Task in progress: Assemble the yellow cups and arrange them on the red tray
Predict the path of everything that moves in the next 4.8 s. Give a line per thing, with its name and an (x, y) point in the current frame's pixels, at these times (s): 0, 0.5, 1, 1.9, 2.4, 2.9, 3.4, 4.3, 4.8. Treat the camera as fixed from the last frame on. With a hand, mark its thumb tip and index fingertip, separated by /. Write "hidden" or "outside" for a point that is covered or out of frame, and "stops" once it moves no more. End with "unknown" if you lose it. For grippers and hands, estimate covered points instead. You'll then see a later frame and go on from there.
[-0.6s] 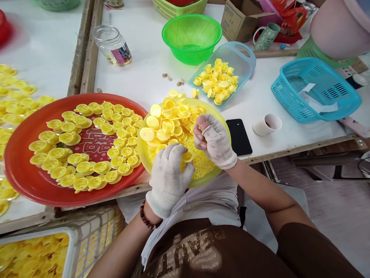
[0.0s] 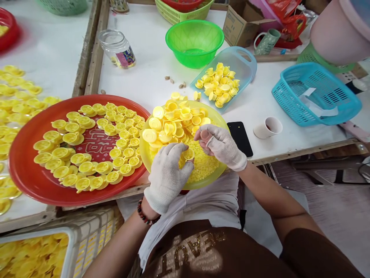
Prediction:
yellow plastic cup: (188, 154) (99, 143) (109, 139) stops
yellow plastic cup: hidden hidden hidden (191, 155) (191, 156) (143, 151) (98, 153) (106, 151) (106, 151)
yellow plastic cup: hidden hidden hidden hidden hidden hidden hidden (188, 144) (188, 159)
left hand: (188, 159)/(187, 151) (104, 146)/(103, 138) (114, 137)/(118, 135) (188, 161)/(190, 149) (187, 161)/(185, 140) (148, 155)/(148, 143) (100, 154)/(99, 146) (188, 149)/(185, 143) (192, 160)/(191, 155)
right hand: (199, 132)/(196, 142) (195, 140)/(199, 146) (180, 164)/(185, 156) (211, 108)/(205, 131) (205, 115)/(199, 135) (192, 148)/(194, 148) (184, 160)/(187, 155) (216, 104)/(208, 126) (210, 111)/(201, 131)

